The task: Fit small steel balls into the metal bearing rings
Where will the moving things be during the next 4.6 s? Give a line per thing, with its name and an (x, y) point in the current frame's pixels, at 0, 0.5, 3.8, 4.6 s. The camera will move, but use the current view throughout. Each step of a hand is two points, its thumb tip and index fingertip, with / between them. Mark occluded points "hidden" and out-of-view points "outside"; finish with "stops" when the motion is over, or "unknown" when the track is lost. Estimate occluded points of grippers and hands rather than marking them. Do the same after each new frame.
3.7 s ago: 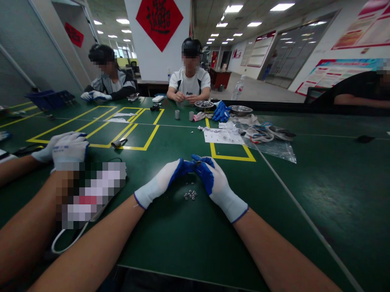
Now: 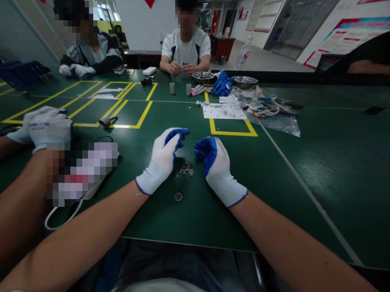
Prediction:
cylindrical metal bearing housing: (108, 122) (108, 122) hidden (170, 116)
left hand: (182, 133)/(190, 133) (172, 191)/(176, 185) unknown
right hand: (208, 137)/(205, 142) (209, 136)/(202, 143) (208, 137)/(203, 143) (203, 136)/(202, 133)

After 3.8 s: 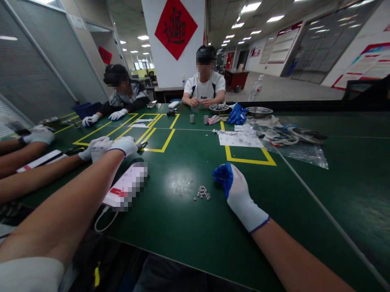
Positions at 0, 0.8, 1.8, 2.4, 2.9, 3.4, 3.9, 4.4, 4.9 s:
cylindrical metal bearing housing: hidden (192, 144) hidden (230, 167) (226, 166) (219, 170) stops
right hand: (225, 163)/(220, 168) (219, 163)/(219, 159) unknown

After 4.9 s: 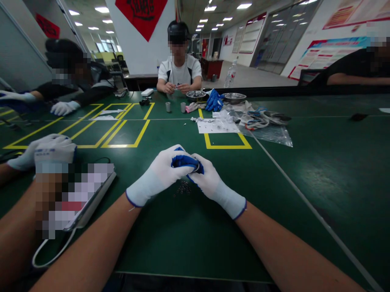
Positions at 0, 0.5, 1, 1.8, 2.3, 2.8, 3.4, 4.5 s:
left hand: (194, 167)/(195, 169) (193, 169)/(190, 172) (194, 169)/(192, 169) (196, 167)/(195, 167) (195, 165)/(196, 169) (195, 165)/(198, 170) (201, 173)/(201, 165) (205, 178)/(206, 158)

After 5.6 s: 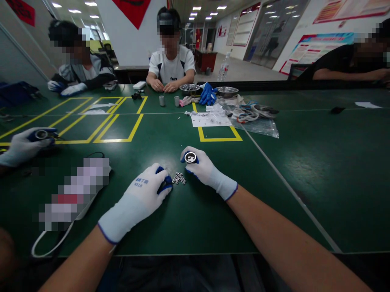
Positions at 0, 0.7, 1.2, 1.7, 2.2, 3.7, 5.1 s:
left hand: (170, 187)/(168, 184) (187, 153)/(184, 150) (189, 158)/(184, 158) (188, 158)/(184, 161) (190, 164)/(193, 155) (188, 162)/(192, 151) (185, 158)/(185, 159)
right hand: (189, 168)/(184, 162) (183, 162)/(182, 157) (178, 164)/(183, 160) (181, 165)/(182, 160) (184, 162)/(184, 156) (186, 157)/(184, 152) (180, 163)/(179, 158)

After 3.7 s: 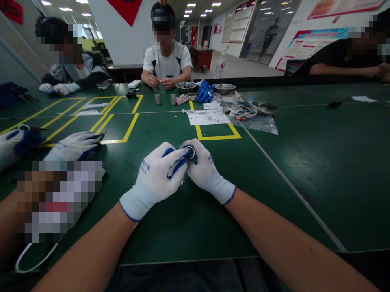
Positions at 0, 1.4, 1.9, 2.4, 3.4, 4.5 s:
cylindrical metal bearing housing: (190, 152) (187, 158) (187, 160) (186, 159) (184, 160) (191, 151)
left hand: (185, 163)/(189, 151) (182, 158)/(183, 159) (184, 159)/(183, 161) (184, 161)/(183, 166) (175, 154)/(176, 154) (172, 163)/(175, 162)
right hand: (183, 157)/(181, 152) (177, 163)/(176, 158) (178, 164)/(177, 160) (179, 164)/(177, 161) (178, 166)/(178, 162) (182, 157)/(184, 153)

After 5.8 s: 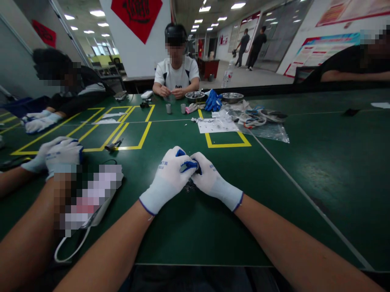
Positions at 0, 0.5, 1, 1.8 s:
cylindrical metal bearing housing: (195, 165) (193, 164) (192, 164) (205, 157)
left hand: (195, 167)/(195, 168) (192, 165)/(193, 166) (190, 163)/(188, 157) (184, 190)/(185, 178)
right hand: (188, 172)/(190, 167) (189, 171)/(188, 165) (190, 168)/(187, 163) (199, 159)/(199, 156)

